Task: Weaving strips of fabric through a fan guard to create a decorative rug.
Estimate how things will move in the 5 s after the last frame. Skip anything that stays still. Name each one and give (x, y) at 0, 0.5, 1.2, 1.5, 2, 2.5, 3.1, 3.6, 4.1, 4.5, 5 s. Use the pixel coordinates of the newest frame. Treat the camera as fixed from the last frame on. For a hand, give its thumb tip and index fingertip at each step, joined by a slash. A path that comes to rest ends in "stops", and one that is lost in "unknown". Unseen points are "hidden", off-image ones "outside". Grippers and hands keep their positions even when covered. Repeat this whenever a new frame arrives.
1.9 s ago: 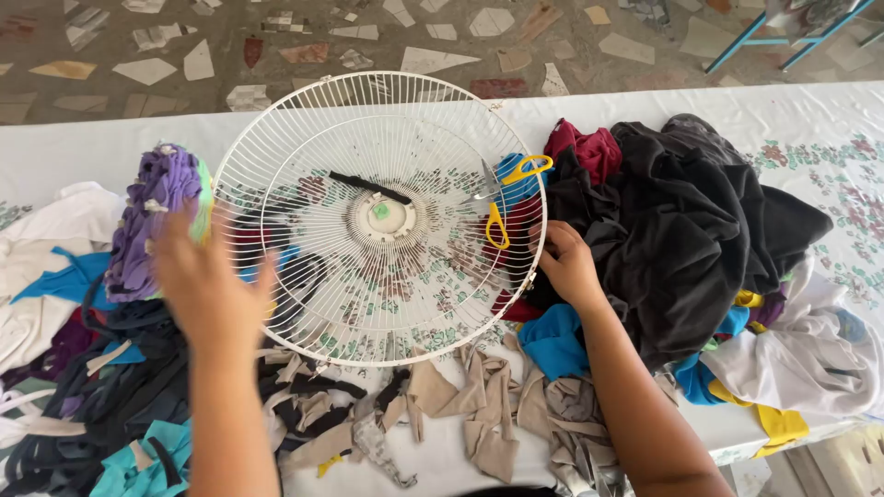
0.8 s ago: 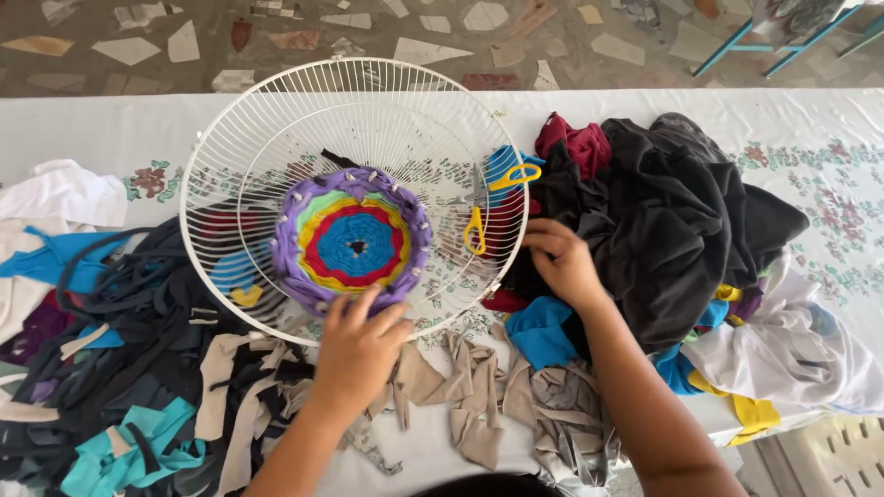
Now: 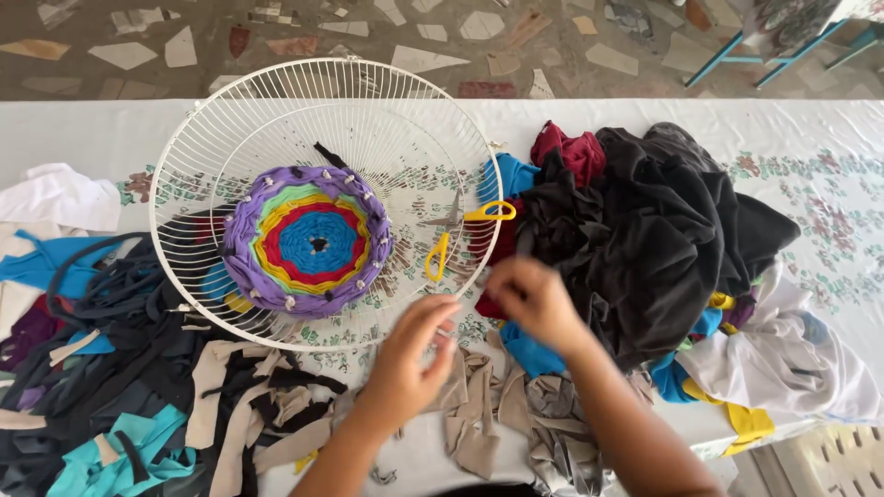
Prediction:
long dark red fabric strip: (493, 302) (407, 312) (393, 373) (442, 337) (370, 333) (374, 355) (335, 347) (429, 339) (409, 302) (412, 327) (457, 340)
small black fabric scrap: hidden hidden (534, 279) (478, 310) (464, 309) (493, 286) stops
left hand: (448, 342)/(458, 314) (366, 321)/(378, 311) (298, 291)/(307, 305) (444, 303)/(445, 300) (325, 301)/(344, 270) (355, 325)/(355, 320) (292, 319)/(288, 315) (405, 373)/(393, 325) (396, 292)/(397, 311) (348, 376)/(331, 379) (514, 247)/(501, 244)
right hand: (499, 293)/(497, 290) (459, 323)/(457, 296) (520, 272)/(513, 260) (475, 291)/(466, 268) (469, 310)/(465, 288) (403, 357)/(392, 299) (417, 361)/(404, 333) (518, 278)/(502, 262) (528, 253)/(519, 245) (514, 247)/(496, 240) (522, 238)/(517, 235)

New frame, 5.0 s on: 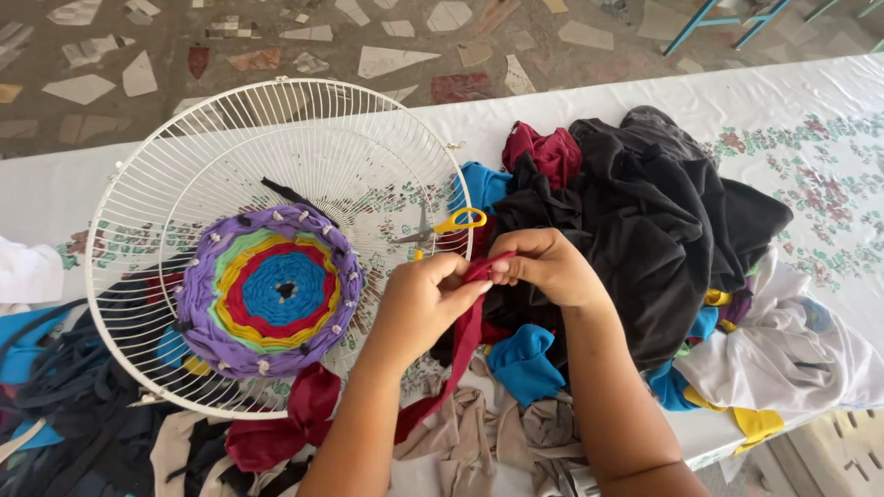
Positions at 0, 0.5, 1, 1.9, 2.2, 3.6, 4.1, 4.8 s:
long dark red fabric strip: (435, 400) (427, 390) (424, 397) stops
left hand: (487, 291)/(473, 287) (471, 282)/(461, 280) (455, 291)/(453, 289) (450, 288)/(454, 285) (454, 294)/(453, 294) (433, 270)/(432, 268) (427, 260)/(426, 255) (432, 268)/(429, 268)
right hand: (498, 271)/(493, 267) (486, 251)/(486, 273) (483, 256)/(471, 267) (470, 270)/(458, 257) (472, 268)/(468, 264) (433, 292)/(430, 277) (438, 278)/(436, 270) (449, 265)/(449, 263)

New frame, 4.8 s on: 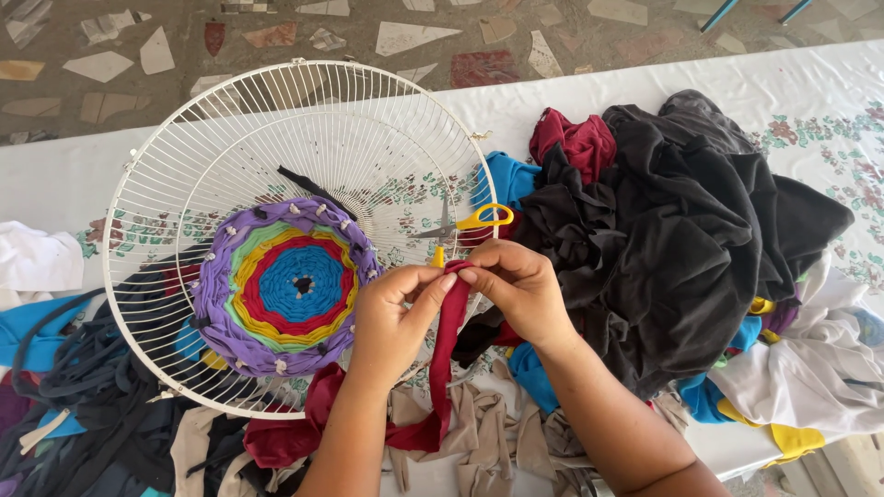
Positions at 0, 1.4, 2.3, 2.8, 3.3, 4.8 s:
right hand: (467, 275)/(467, 274) (455, 289)/(454, 284) (454, 294)/(450, 281) (465, 278)/(467, 275) stops

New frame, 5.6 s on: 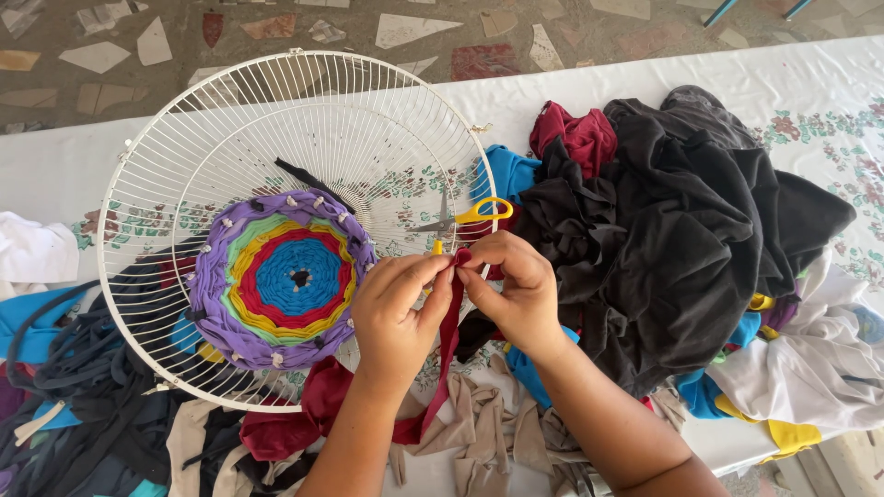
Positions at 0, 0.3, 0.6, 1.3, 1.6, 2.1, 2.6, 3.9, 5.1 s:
yellow-handled scissors: (450, 224) (450, 224) (450, 224) (450, 224) (450, 224) (449, 226) (479, 207) (500, 227) (437, 280)
left hand: (449, 270)/(442, 257) (449, 271)/(444, 258) (450, 270)/(445, 255) (445, 275)/(446, 267) (439, 270)/(441, 258) (420, 264)/(421, 250) (428, 264)/(423, 257) (451, 274)/(444, 269) (389, 259)/(389, 248)
right hand: (462, 277)/(471, 267) (461, 274)/(469, 266) (467, 273)/(470, 263) (460, 287)/(454, 264) (462, 279)/(461, 271) (486, 235)/(482, 213) (541, 207)/(540, 206) (478, 266)/(480, 227) (438, 337)/(436, 269)

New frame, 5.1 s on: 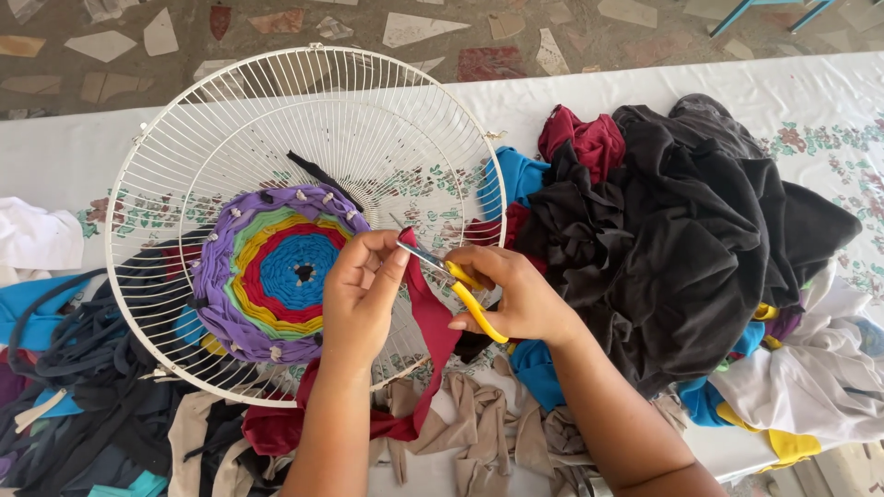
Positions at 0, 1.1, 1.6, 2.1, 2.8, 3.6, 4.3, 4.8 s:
yellow-handled scissors: (449, 276) (442, 281) (471, 250) (464, 273) stops
long dark red fabric strip: (424, 398) (424, 393) (423, 391) (417, 396) (411, 400) stops
wide dark red fabric strip: (518, 228) (518, 228) (518, 228) (518, 228) (530, 259) (421, 251) (434, 318) (407, 302)
left hand: (402, 255)/(402, 243) (389, 251)/(391, 249) (401, 255)/(399, 253) (435, 275)/(429, 263) (452, 277)/(462, 265) (309, 242)/(313, 237) (391, 253)/(389, 252) (315, 243)/(325, 237)
right hand: (448, 332)/(448, 265) (437, 325)/(451, 279) (468, 296)/(479, 237) (525, 234)/(520, 223) (550, 252)/(540, 245) (546, 276)/(539, 262) (469, 318)/(454, 292) (464, 363)/(489, 342)

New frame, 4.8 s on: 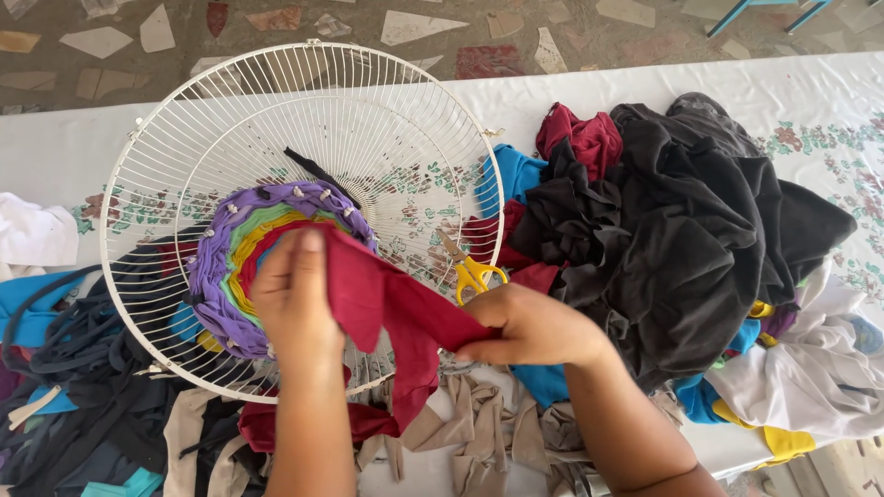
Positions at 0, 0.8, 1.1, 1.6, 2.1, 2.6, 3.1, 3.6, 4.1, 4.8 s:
long dark red fabric strip: (407, 400) (391, 406) (391, 404) (306, 409) (400, 409) (400, 409) (402, 417) (404, 412) (410, 410) (413, 415)
wide dark red fabric strip: (407, 297) (466, 304) (408, 253) (489, 364) (438, 328) (412, 303) (470, 380) (474, 363) (474, 349) (473, 355)
left hand: (315, 239)/(325, 233) (464, 300)/(454, 301) (334, 258)/(338, 254) (503, 329)/(481, 314) (417, 296)/(416, 292) (374, 259)/(379, 265) (500, 334)/(474, 323) (488, 323)/(468, 308) (468, 288)/(456, 285) (479, 286)/(471, 274)
right hand: (463, 359)/(488, 339) (506, 295)/(495, 261) (535, 248)/(523, 242) (510, 301)/(495, 291) (534, 260)/(523, 254) (530, 278)/(518, 267) (503, 295)/(487, 304) (506, 295)/(497, 257) (489, 276)/(497, 270) (485, 264)/(475, 254)

